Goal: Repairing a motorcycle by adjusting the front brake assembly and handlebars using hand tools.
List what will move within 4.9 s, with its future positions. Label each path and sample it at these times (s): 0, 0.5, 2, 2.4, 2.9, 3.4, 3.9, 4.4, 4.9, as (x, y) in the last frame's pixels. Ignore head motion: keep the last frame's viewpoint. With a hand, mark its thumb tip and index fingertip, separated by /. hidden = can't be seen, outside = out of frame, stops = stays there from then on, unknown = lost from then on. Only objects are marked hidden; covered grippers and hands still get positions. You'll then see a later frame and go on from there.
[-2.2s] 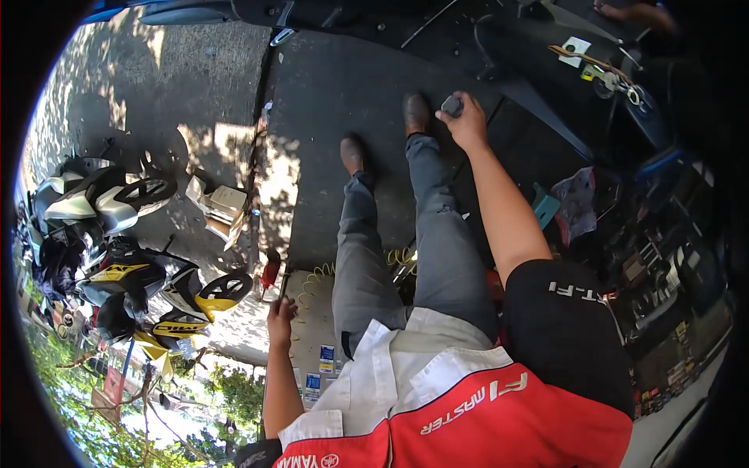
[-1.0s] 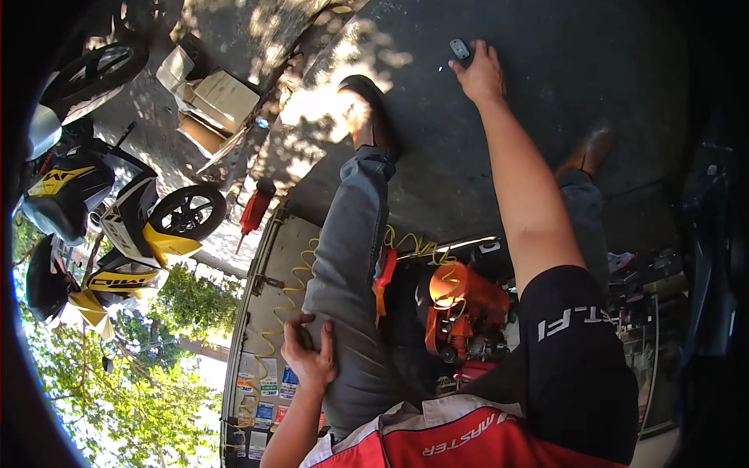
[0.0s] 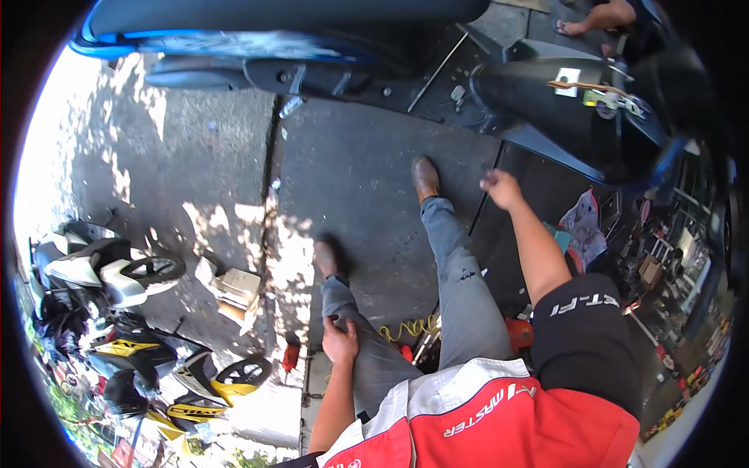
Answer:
amber-handled screwdriver: (339, 324) (248, 285) hidden hidden hidden hidden hidden hidden hidden
left hand: (351, 319)/(337, 318) (265, 303)/(247, 281) (561, 218)/(557, 201) (600, 250)/(596, 248) (619, 254)/(613, 254) (658, 305)/(657, 300) (643, 265)/(641, 264) (632, 305)/(630, 301) (629, 319)/(629, 316)
right hand: (485, 184)/(495, 175) (468, 344)/(470, 341) (534, 357)/(536, 352) (578, 351)/(578, 348) (576, 354)/(574, 353) (584, 356)/(580, 355) (593, 348)/(588, 348) (614, 353)/(610, 353) (616, 331)/(614, 330)

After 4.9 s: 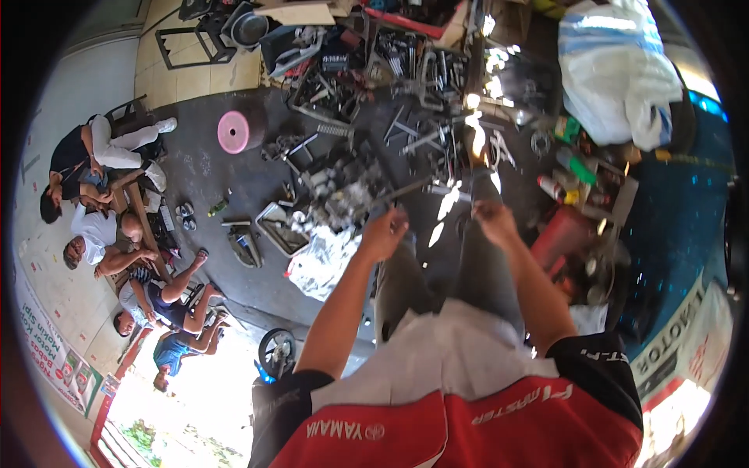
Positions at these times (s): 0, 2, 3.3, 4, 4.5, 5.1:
left hand: (406, 225)/(402, 216) (396, 72)/(393, 73) (375, 58)/(372, 56) (410, 69)/(405, 64) (398, 65)/(397, 65) (437, 58)/(433, 54)
right hand: (474, 211)/(477, 206) (461, 130)/(461, 131) stops

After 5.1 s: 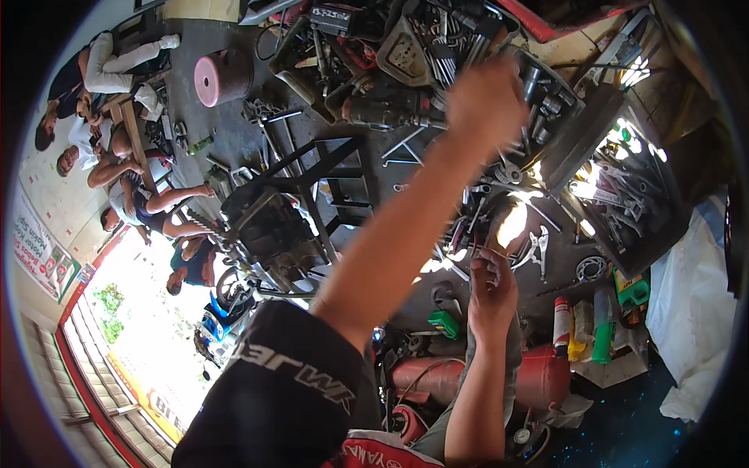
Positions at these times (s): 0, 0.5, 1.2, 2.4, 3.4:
silver offset ring wrench: hidden hidden (409, 153) hidden (211, 307)
left hand: (507, 86)/(504, 72) (424, 319)/(433, 304) (408, 370)/(413, 353) (299, 379)/(304, 374) (300, 382)/(306, 380)
right hand: (474, 261)/(478, 253) (458, 285)/(462, 276) (419, 158)/(419, 153) (295, 359)/(305, 354) (210, 310)/(209, 303)

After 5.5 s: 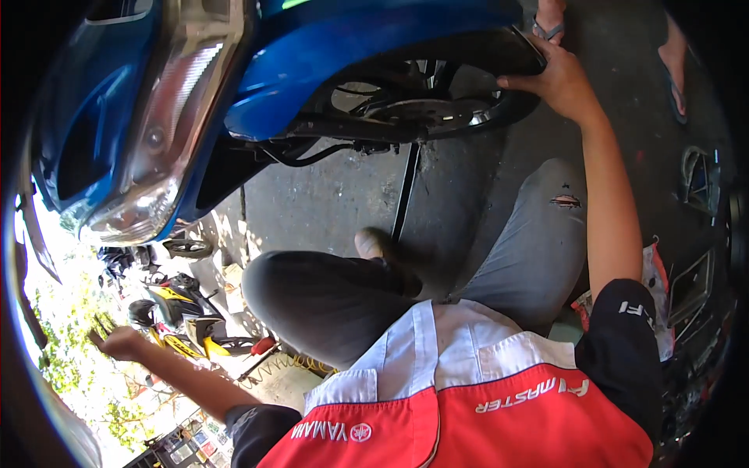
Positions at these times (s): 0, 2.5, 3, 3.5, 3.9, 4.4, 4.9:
silver offset ring wrench: (529, 43) hidden (474, 159) (409, 169) (382, 190) (633, 279) (676, 282)
blue scooter's front wheel and steering assembly: (415, 99) (456, 117) (448, 111) (435, 101) stops
right hand: (505, 82)/(514, 40) (518, 103)/(525, 64) (477, 181)/(474, 174) (407, 178)/(411, 182) (375, 199)/(388, 203) (623, 278)/(620, 279) (672, 283)/(673, 285)

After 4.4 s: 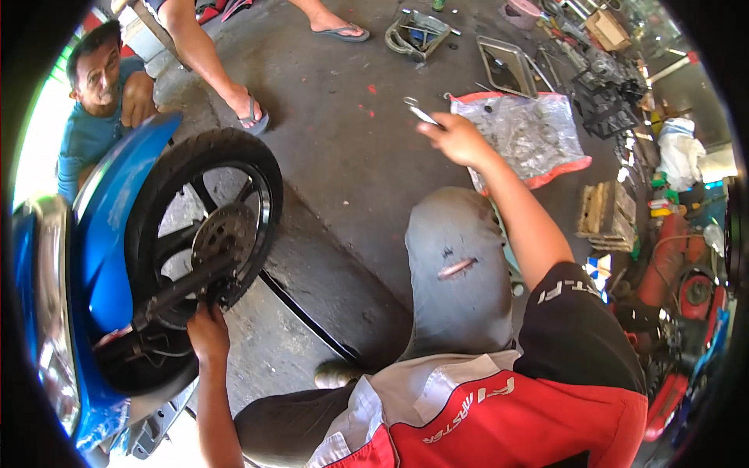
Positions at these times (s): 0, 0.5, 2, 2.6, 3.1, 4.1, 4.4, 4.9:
amber-handled screwdriver: hidden hidden hidden (271, 287) (267, 280) (268, 284) (267, 284) (344, 117)
silver offset ring wrench: (426, 117) (485, 101) (230, 277) (272, 273) (267, 273) (265, 279) (266, 281) (346, 111)
left hand: (213, 305)/(207, 306) (214, 329)/(212, 340) (295, 274)/(305, 259) (243, 301)/(250, 290) (224, 298)/(234, 287) (222, 301)/(234, 299) (224, 301)/(229, 308) (233, 317)/(217, 326)
right hand: (421, 127)/(428, 134) (484, 105)/(487, 105) (254, 281)/(253, 272) (294, 289)/(280, 271) (286, 285)/(269, 272) (288, 289)/(266, 278) (287, 285)/(265, 276) (361, 116)/(354, 107)

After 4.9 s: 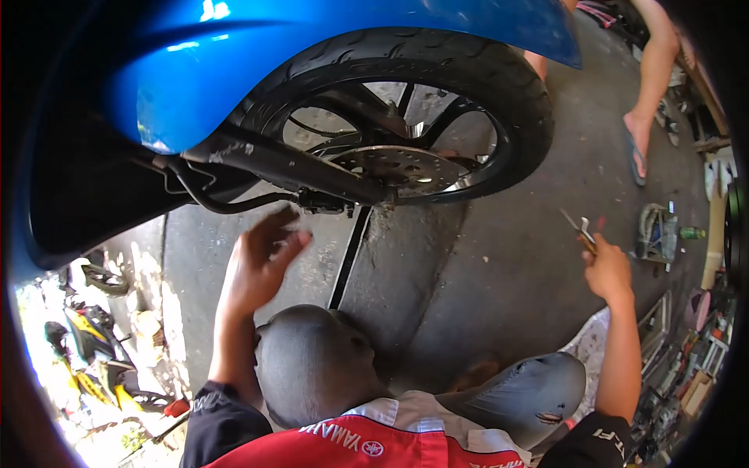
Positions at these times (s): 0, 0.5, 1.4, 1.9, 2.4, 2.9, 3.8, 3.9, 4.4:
amber-handled screwdriver: (580, 234) (587, 236) hidden hidden hidden (582, 265) (234, 239) (226, 242) (223, 241)
silver offset ring wrench: (588, 234) (586, 234) (588, 242) (591, 242) (589, 242) (601, 259) (223, 234) (217, 238) (228, 250)
blue scooter's front wheel and steering assembly: (392, 146) (392, 146) (400, 199) (408, 182) (373, 151) (396, 126) stops
left hand: (310, 241)/(286, 209) (495, 292)/(492, 250) (555, 187)/(550, 154) (556, 173)/(549, 136) (549, 146)/(544, 117) (290, 264)/(290, 244) (328, 198)/(323, 191) (328, 200)/(322, 192) (326, 205)/(317, 190)
right hand: (588, 256)/(594, 240) (589, 244)/(593, 242) (589, 251)/(592, 249) (595, 251)/(596, 244) (591, 251)/(595, 248) (591, 281)/(596, 263) (211, 246)/(208, 230) (199, 244)/(195, 232) (204, 244)/(195, 244)

